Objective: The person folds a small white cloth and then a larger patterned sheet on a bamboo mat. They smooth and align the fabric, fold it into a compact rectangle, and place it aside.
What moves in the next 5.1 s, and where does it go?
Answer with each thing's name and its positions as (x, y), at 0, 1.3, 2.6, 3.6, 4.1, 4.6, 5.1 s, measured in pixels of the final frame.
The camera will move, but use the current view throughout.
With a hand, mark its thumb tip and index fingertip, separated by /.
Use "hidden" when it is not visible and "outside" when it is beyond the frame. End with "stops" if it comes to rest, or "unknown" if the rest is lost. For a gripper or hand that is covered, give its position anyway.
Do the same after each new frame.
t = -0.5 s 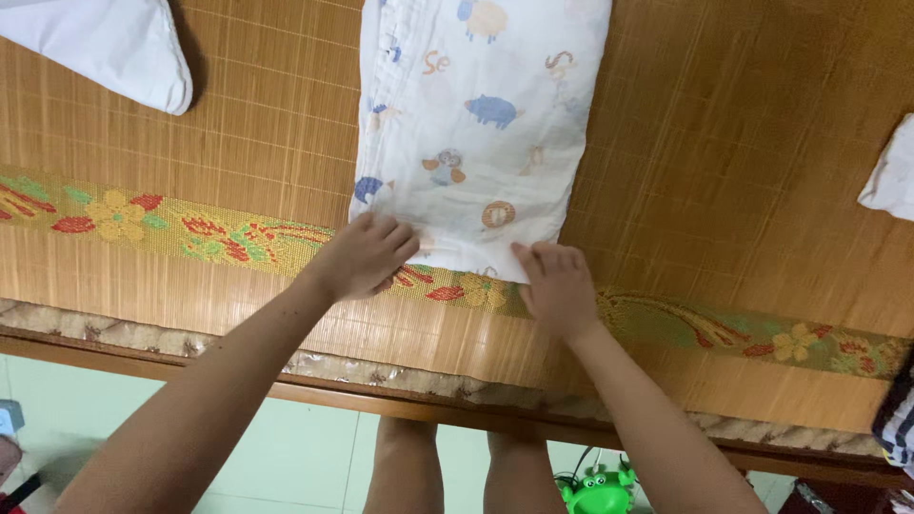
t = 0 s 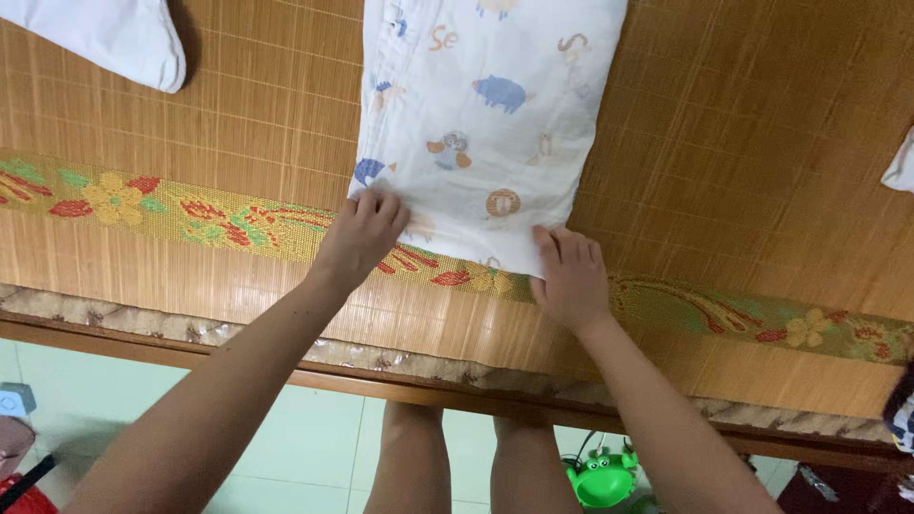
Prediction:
white animal-print sheet: (486, 97) (475, 92) (475, 93) (471, 85) (477, 70) (474, 55) (476, 50)
left hand: (376, 230)/(387, 205) outside outside outside (466, 26)/outside (354, 57)/(404, 26) (343, 147)/(406, 111)
right hand: (539, 268)/(539, 228) (594, 18)/outside (586, 16)/outside outside (563, 25)/outside (582, 141)/(565, 93) (541, 204)/(511, 159)

